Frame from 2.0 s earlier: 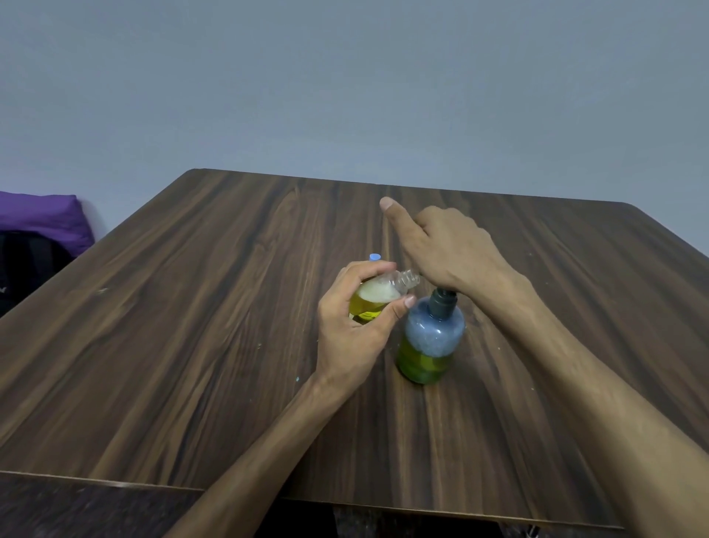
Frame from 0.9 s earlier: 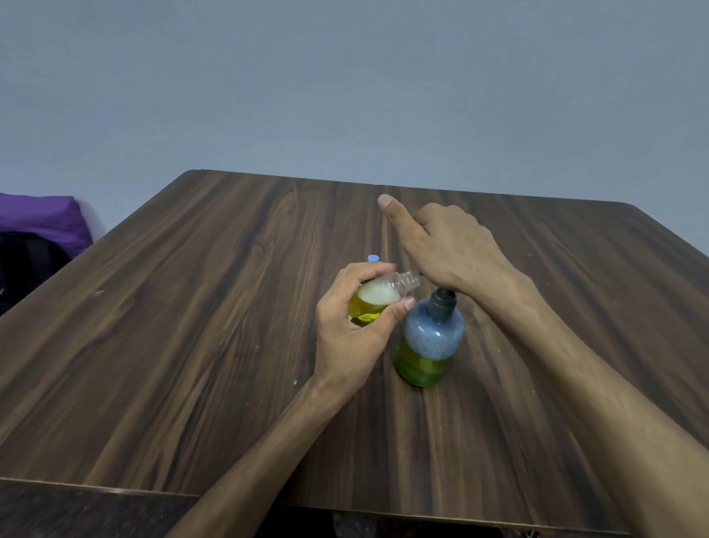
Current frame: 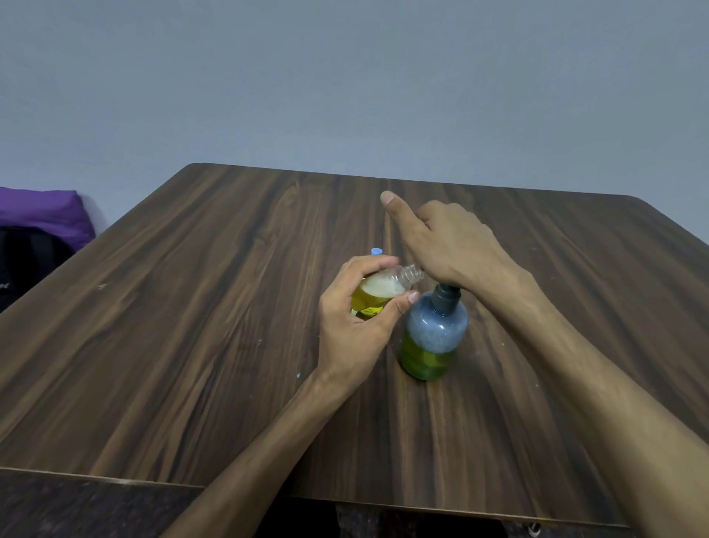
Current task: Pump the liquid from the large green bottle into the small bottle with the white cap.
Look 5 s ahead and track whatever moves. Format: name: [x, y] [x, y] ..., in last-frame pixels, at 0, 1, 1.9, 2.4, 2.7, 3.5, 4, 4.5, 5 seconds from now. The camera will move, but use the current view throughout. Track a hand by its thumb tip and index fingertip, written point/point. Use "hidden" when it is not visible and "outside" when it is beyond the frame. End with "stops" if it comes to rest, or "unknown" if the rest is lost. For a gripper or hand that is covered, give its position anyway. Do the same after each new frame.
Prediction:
right hand: [389, 193]/[425, 249] [408, 207]/[428, 246] [415, 207]/[432, 243] [413, 208]/[431, 246] [417, 206]/[434, 243] [408, 222]/[425, 252] stops

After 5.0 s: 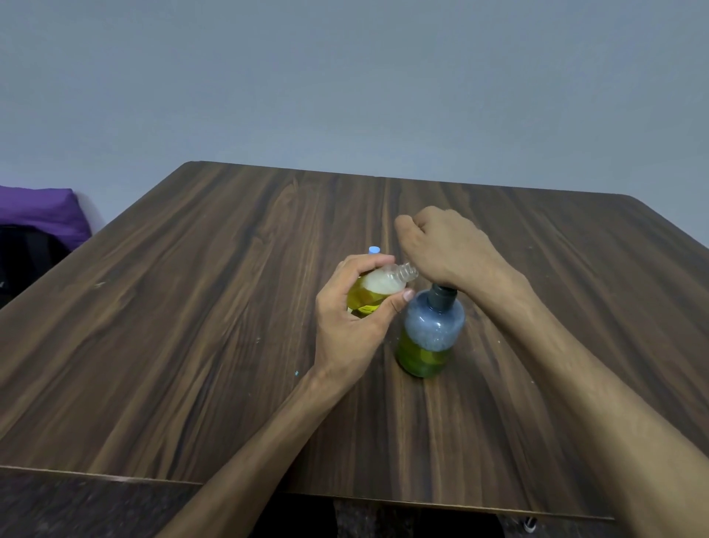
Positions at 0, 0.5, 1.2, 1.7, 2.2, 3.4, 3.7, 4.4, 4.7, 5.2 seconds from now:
right hand: [407, 214]/[425, 246] [407, 214]/[424, 246] [425, 214]/[403, 229] [418, 238]/[424, 254] [426, 227]/[428, 237] [429, 224]/[431, 242] [428, 227]/[430, 244] [427, 232]/[428, 248] stops

